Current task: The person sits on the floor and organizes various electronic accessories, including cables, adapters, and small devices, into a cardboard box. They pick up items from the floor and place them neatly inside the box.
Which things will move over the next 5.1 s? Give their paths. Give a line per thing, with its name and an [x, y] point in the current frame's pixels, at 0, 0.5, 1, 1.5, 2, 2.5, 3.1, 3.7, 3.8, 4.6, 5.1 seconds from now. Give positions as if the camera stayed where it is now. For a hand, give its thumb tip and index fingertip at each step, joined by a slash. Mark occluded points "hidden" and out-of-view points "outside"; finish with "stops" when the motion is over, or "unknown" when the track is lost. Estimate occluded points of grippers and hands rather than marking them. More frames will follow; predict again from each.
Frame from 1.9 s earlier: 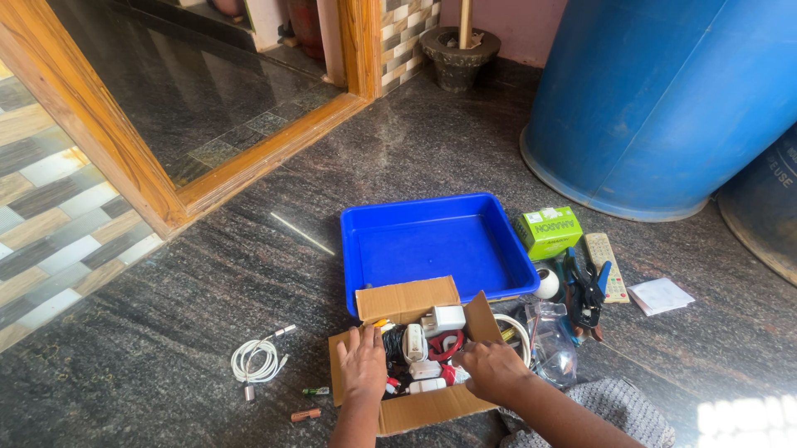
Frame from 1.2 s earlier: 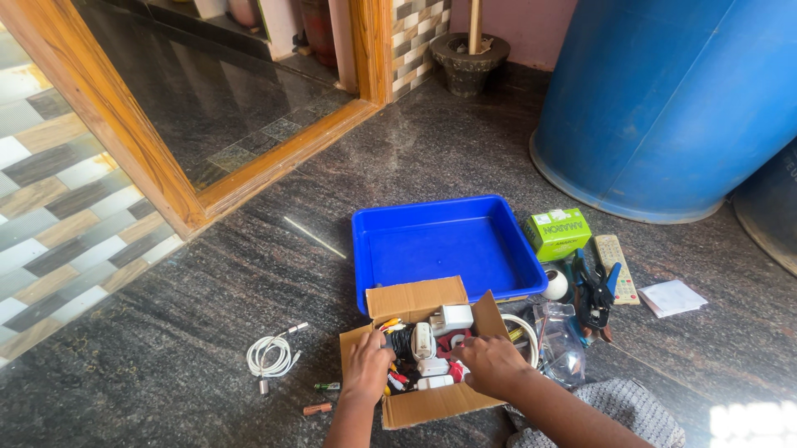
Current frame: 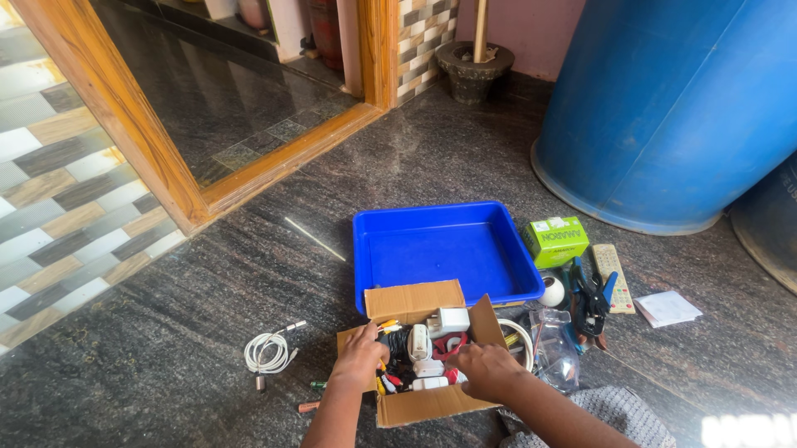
left hand: [372, 372]/[382, 365] [371, 360]/[379, 352] [378, 357]/[385, 334] [379, 350]/[384, 336] [382, 358]/[398, 340] [383, 353]/[394, 339] [359, 339]/[359, 316] [332, 385]/[314, 373] [331, 388]/[314, 374] [336, 399]/[322, 382] [333, 391]/[324, 380]

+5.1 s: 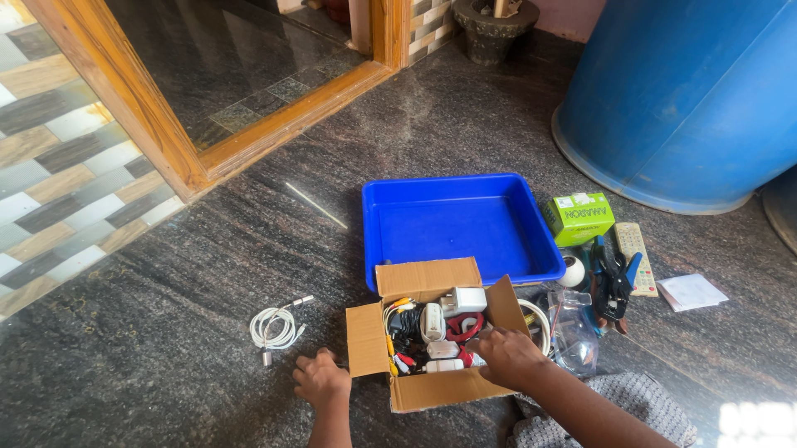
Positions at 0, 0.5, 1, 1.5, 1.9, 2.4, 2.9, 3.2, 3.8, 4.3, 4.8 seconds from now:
small copper-colored connector: [331, 388] [331, 388] [331, 388] [331, 388] [331, 388] [331, 388] hidden hidden hidden [339, 313] hidden
left hand: [343, 373]/[332, 361] [385, 317]/[374, 298] [408, 326]/[414, 320] [417, 334]/[426, 324] [415, 336]/[427, 329] [382, 305]/[384, 295] [340, 368]/[341, 357] [348, 373]/[343, 363] [346, 379]/[347, 372] [339, 312]/[340, 304] [413, 305]/[418, 301]
right hand: [482, 369]/[475, 344] [498, 356]/[488, 339] [511, 357]/[499, 338] [511, 359]/[500, 339] [511, 359]/[499, 341] [506, 358]/[495, 340] [504, 355]/[490, 336] stops

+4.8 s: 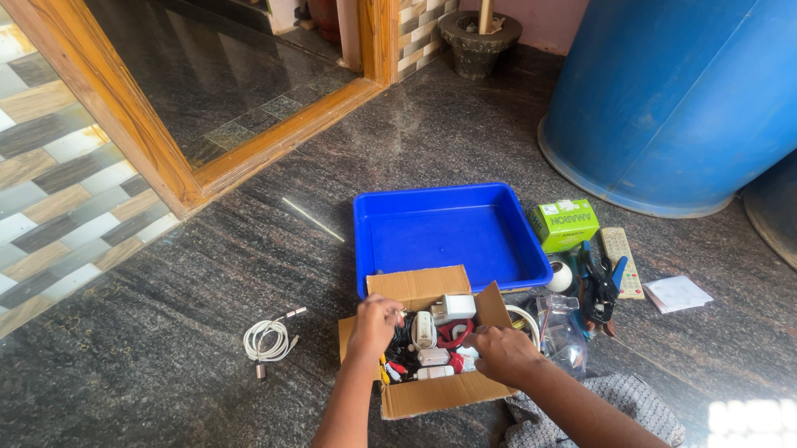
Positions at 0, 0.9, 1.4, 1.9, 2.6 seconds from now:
left hand: [398, 313]/[403, 309] [399, 342]/[408, 337] [402, 345]/[412, 339] [403, 346]/[408, 341] [398, 341]/[403, 340]

